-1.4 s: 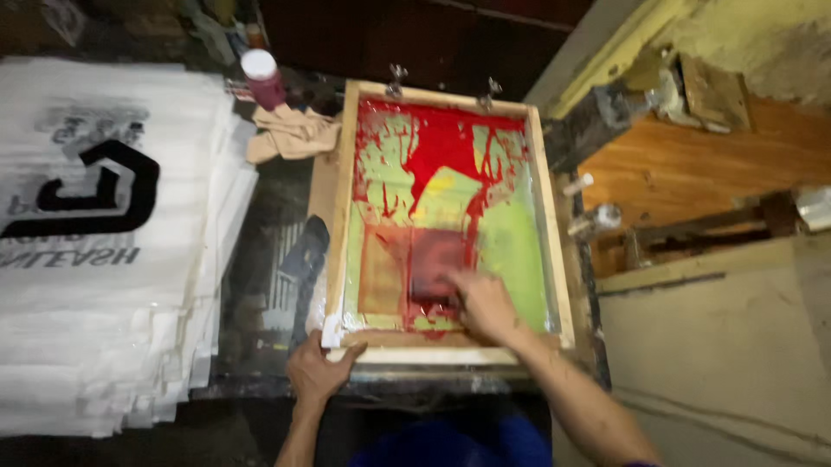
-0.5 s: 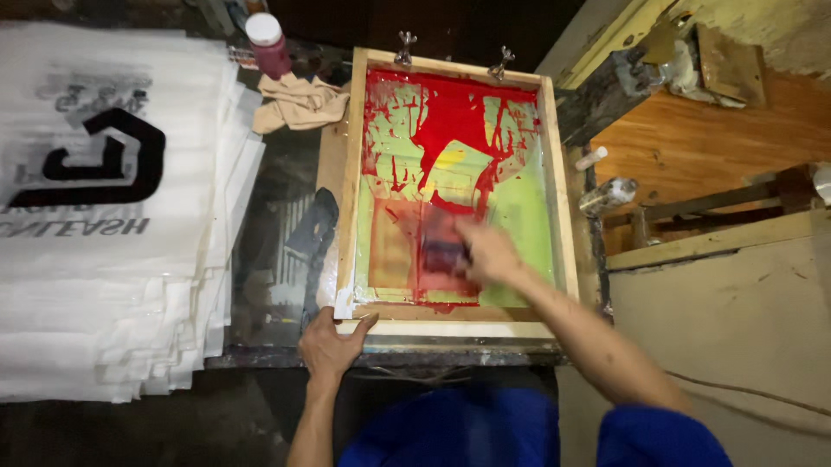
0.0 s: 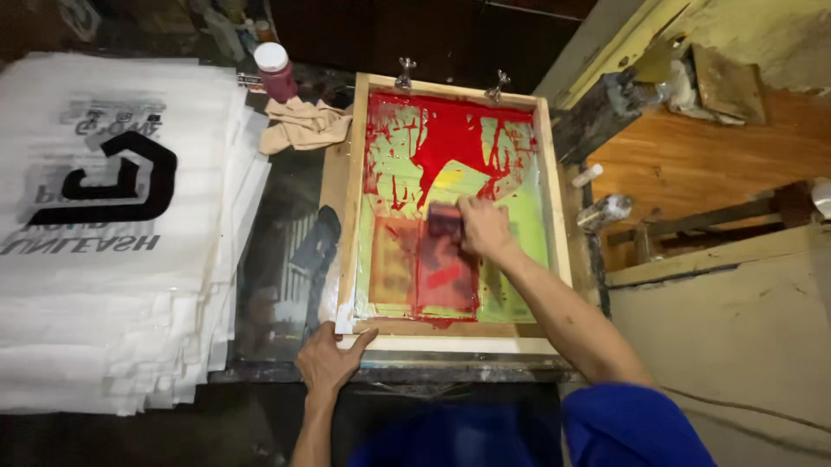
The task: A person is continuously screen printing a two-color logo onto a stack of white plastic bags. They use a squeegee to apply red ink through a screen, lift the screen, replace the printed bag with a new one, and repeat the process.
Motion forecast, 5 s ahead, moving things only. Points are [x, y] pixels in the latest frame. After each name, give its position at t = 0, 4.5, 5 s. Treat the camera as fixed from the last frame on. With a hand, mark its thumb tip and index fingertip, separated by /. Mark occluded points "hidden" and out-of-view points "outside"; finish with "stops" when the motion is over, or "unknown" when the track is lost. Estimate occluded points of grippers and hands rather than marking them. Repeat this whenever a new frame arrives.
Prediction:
ink-stained squeegee: [448, 219] [491, 254] [531, 102]
wooden screen printing frame: [452, 208] [470, 213] [457, 215]
left hand: [374, 336]/[340, 344] [371, 333]/[348, 325] unknown
right hand: [455, 248]/[463, 211] [512, 252]/[506, 229] [527, 125]/[543, 111]

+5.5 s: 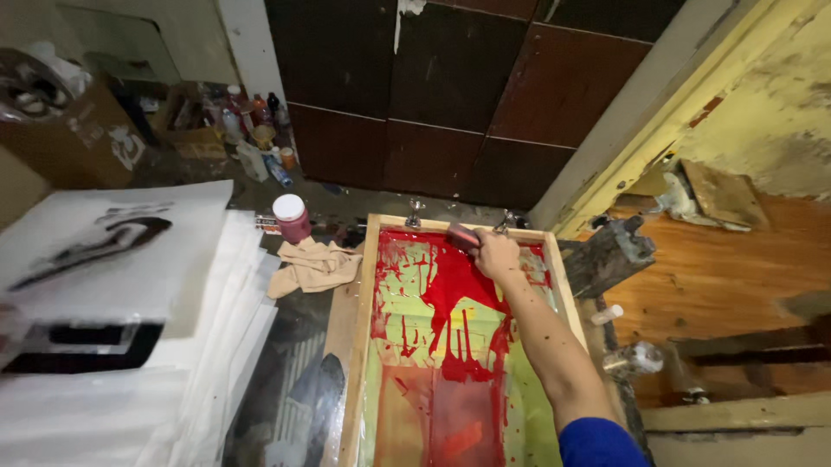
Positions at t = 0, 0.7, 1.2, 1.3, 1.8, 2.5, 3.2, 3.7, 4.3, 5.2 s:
ink-stained squeegee: [465, 237] [501, 243] [459, 314] [475, 292] [460, 342] outside [452, 375] [449, 356] [589, 427] hidden
wooden screen printing frame: [457, 350] [459, 353] [465, 356] [465, 356] [464, 365] [465, 366] [460, 372] [457, 351] [492, 350] [483, 213]
left hand: [25, 369]/[44, 350] [39, 423]/[53, 385] outside outside outside outside outside outside [375, 436]/[347, 435] [35, 446]/outside
right hand: [473, 251]/[476, 235] [496, 258]/[506, 253] [467, 316]/[462, 309] [486, 306]/[482, 292] [483, 352]/[470, 334] outside [467, 404]/[471, 372] [470, 380]/[463, 353] [599, 434]/[606, 421] [633, 235]/[635, 244]

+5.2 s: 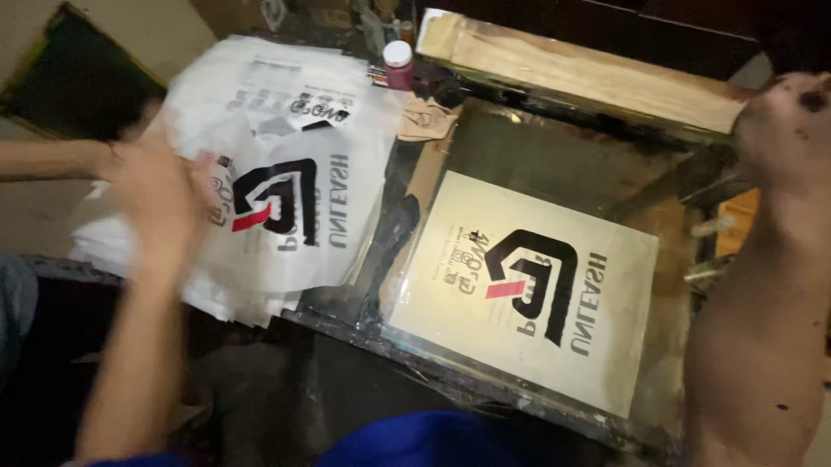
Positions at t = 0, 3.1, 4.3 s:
wooden screen printing frame: [597, 71] hidden [534, 217]
left hand: [218, 170]/[179, 134] [458, 341]/[450, 310] [421, 318]/[393, 314]

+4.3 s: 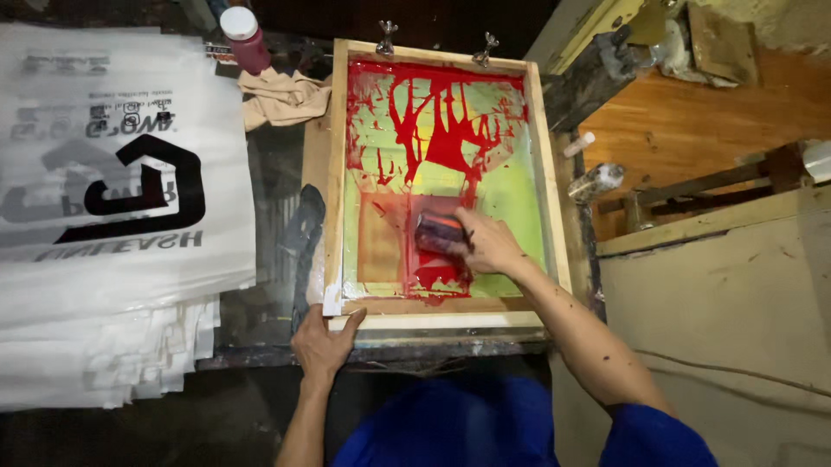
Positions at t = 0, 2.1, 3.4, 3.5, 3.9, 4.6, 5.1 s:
ink-stained squeegee: [441, 235] hidden hidden hidden hidden [485, 237] [435, 263]
wooden screen printing frame: [441, 179] hidden hidden hidden hidden [465, 165] [446, 180]
white plastic bag with logo: [136, 188] [136, 188] [457, 268] [461, 245] [467, 225] hidden hidden
left hand: [361, 313]/[330, 318] [120, 302]/[56, 276] [410, 253]/[393, 204] [422, 226]/[403, 180] [451, 268]/[404, 220] [351, 289]/[330, 276] [361, 311]/[332, 314]

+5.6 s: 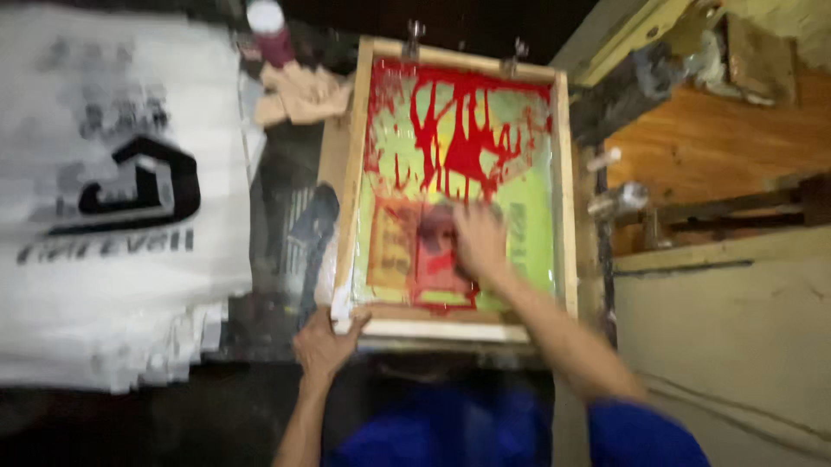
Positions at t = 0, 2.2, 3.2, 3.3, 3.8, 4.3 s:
ink-stained squeegee: [439, 227] hidden hidden hidden [629, 97] [449, 190]
wooden screen printing frame: [457, 184] [480, 37] hidden hidden [549, 133] [460, 195]
white plastic bag with logo: [130, 182] [266, 257] [471, 256] [470, 257] [468, 263] hidden
left hand: [366, 323]/[335, 329] [359, 284]/[342, 268] [465, 269]/[422, 220] [465, 270]/[421, 220] [425, 270]/[398, 234] [365, 321]/[336, 324]
right hand: [469, 240]/[453, 214] [644, 28]/[643, 36] unknown

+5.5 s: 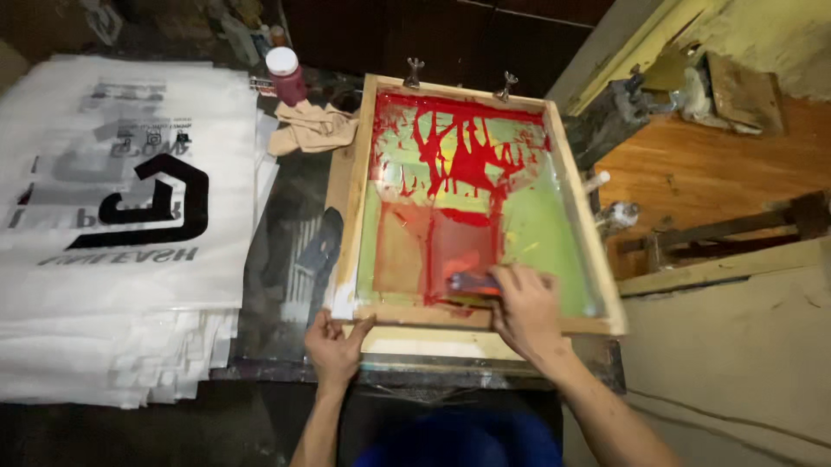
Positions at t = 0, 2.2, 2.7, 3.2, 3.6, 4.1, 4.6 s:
ink-stained squeegee: [475, 287] hidden hidden hidden [486, 211] [452, 282] [446, 218]
wooden screen printing frame: [467, 201] [528, 78] [503, 132] [484, 174] [472, 201] [461, 202] [460, 191]
white plastic bag with logo: [143, 204] [450, 263] [464, 262] [464, 259] hidden hidden hidden
left hand: [368, 312]/[345, 319] [427, 301]/[415, 265] [454, 314]/[434, 275] [451, 309]/[433, 268] [390, 314]/[363, 314] [381, 323]/[349, 327] [380, 327]/[345, 330]
right hand: [496, 298]/[494, 262] [632, 52]/[651, 49] unknown

